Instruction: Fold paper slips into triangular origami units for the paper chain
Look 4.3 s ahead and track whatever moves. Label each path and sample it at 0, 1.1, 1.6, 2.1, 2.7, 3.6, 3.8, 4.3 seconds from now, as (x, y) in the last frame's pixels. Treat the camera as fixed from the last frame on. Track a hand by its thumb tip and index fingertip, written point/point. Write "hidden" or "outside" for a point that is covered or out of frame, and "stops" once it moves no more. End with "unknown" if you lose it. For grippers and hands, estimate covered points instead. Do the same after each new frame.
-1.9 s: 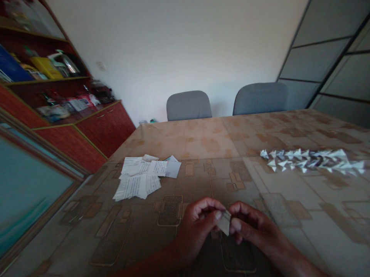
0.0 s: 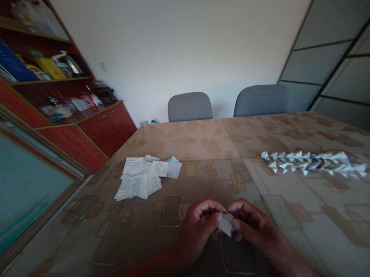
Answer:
left hand: (224, 213)/(225, 215) (223, 215)/(226, 217) (226, 218)/(226, 210) (228, 218)/(229, 212) (228, 219)/(228, 215) (234, 231)/(231, 216) (235, 232)/(230, 209) (230, 227)/(228, 211)
right hand: (232, 220)/(229, 220) (228, 222)/(229, 224) (234, 223)/(230, 229) (237, 223)/(230, 231) (237, 225)/(230, 231) (235, 220)/(230, 221) (235, 223)/(230, 224) (236, 224)/(232, 224)

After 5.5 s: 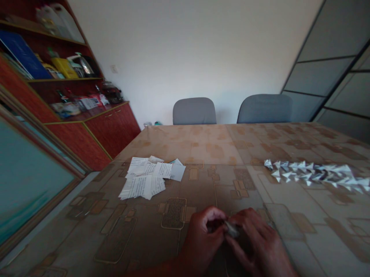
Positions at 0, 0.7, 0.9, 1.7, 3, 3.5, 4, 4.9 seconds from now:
left hand: (228, 228)/(229, 226) (227, 223)/(229, 226) (228, 219)/(227, 220) (231, 224)/(229, 227) (229, 224)/(230, 224) (229, 224)/(228, 226) (228, 229)/(229, 225) (227, 230)/(226, 220)
right hand: (234, 231)/(231, 233) (243, 229)/(232, 229) (240, 222)/(234, 225) (235, 230)/(233, 231) (232, 226)/(232, 231) (232, 223)/(232, 233) (230, 228)/(229, 229) (231, 226)/(230, 230)

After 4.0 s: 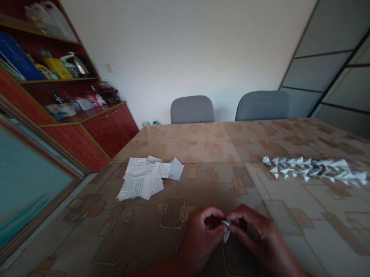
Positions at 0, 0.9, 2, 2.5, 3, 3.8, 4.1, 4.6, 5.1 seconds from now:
left hand: (227, 227)/(228, 222) (226, 228)/(225, 218) (226, 218)/(225, 222) (227, 217)/(226, 222) (229, 222)/(227, 230) (229, 221)/(227, 229) (228, 220)/(228, 229) (232, 231)/(231, 233) (230, 230)/(227, 232)
right hand: (229, 226)/(227, 227) (230, 224)/(229, 228) (231, 219)/(230, 228) (233, 216)/(233, 227) (232, 222)/(235, 230) (231, 225)/(233, 232) (230, 224)/(232, 228) (229, 222)/(242, 228) (231, 224)/(234, 232)

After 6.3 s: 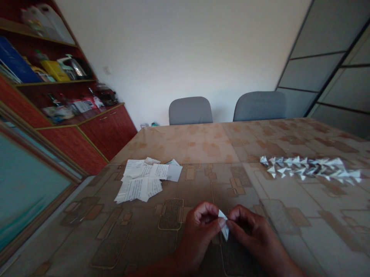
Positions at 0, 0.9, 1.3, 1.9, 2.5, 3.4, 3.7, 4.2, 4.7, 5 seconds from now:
folded printed paper slip: (224, 225) (227, 217) (226, 219) (226, 220) (229, 220) (228, 215) (227, 217) (227, 218) (221, 218) (222, 220)
left hand: (227, 220)/(219, 219) (226, 222)/(224, 213) (229, 222)/(222, 222) (228, 218)/(221, 226) (227, 225)/(223, 226) (222, 218)/(224, 219) (220, 211)/(222, 210) (224, 219)/(222, 211) (220, 215)/(215, 206) (219, 214)/(215, 213)
right hand: (225, 220)/(232, 231) (232, 211)/(237, 224) (230, 216)/(233, 227) (233, 214)/(235, 230) (234, 216)/(234, 224) (237, 214)/(238, 220) (239, 218)/(237, 224) (233, 218)/(231, 215) (227, 224)/(225, 221) (229, 226)/(225, 226)

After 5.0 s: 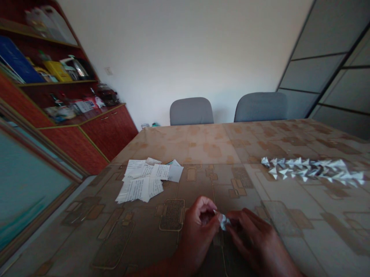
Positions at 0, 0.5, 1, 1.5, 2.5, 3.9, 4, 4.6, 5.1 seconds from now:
folded printed paper slip: (223, 221) (225, 219) (227, 216) (227, 214) (226, 218) (225, 216) (225, 218) (224, 216) (226, 219)
left hand: (220, 215)/(216, 214) (218, 209)/(219, 212) (221, 219)/(231, 218) (227, 222)/(225, 218) (224, 214)/(227, 215) (226, 216)/(226, 217) (226, 217)/(226, 218) (223, 219)/(225, 213) (220, 210)/(224, 206)
right hand: (230, 227)/(227, 227) (231, 220)/(229, 222) (231, 220)/(231, 222) (232, 218)/(232, 219) (234, 227)/(228, 220) (231, 222)/(230, 228) (231, 222)/(228, 227) (233, 220)/(227, 217) (233, 221)/(229, 222)

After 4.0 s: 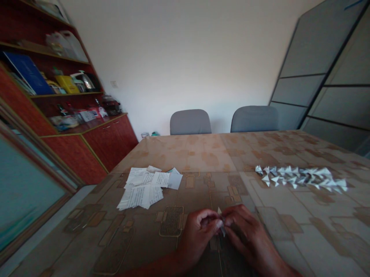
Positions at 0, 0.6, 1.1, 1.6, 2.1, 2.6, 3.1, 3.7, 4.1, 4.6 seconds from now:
folded printed paper slip: (221, 222) (221, 221) (222, 224) (224, 232) (226, 232) (225, 231) (224, 232) (223, 231) (221, 226) (223, 234)
left hand: (222, 222)/(222, 224) (220, 225)/(221, 218) (217, 214)/(220, 212) (222, 219)/(225, 221) (232, 240)/(226, 226) (229, 238)/(225, 226) (225, 236)/(227, 228) (223, 226)/(226, 228) (221, 217)/(221, 223) (224, 223)/(223, 232)
right hand: (227, 226)/(224, 231) (229, 225)/(223, 222) (229, 226)/(225, 226) (229, 228)/(225, 229) (229, 230)/(227, 231) (232, 233)/(221, 227) (229, 231)/(220, 229) (230, 231)/(223, 230) (226, 223)/(226, 229) (227, 226)/(227, 228)

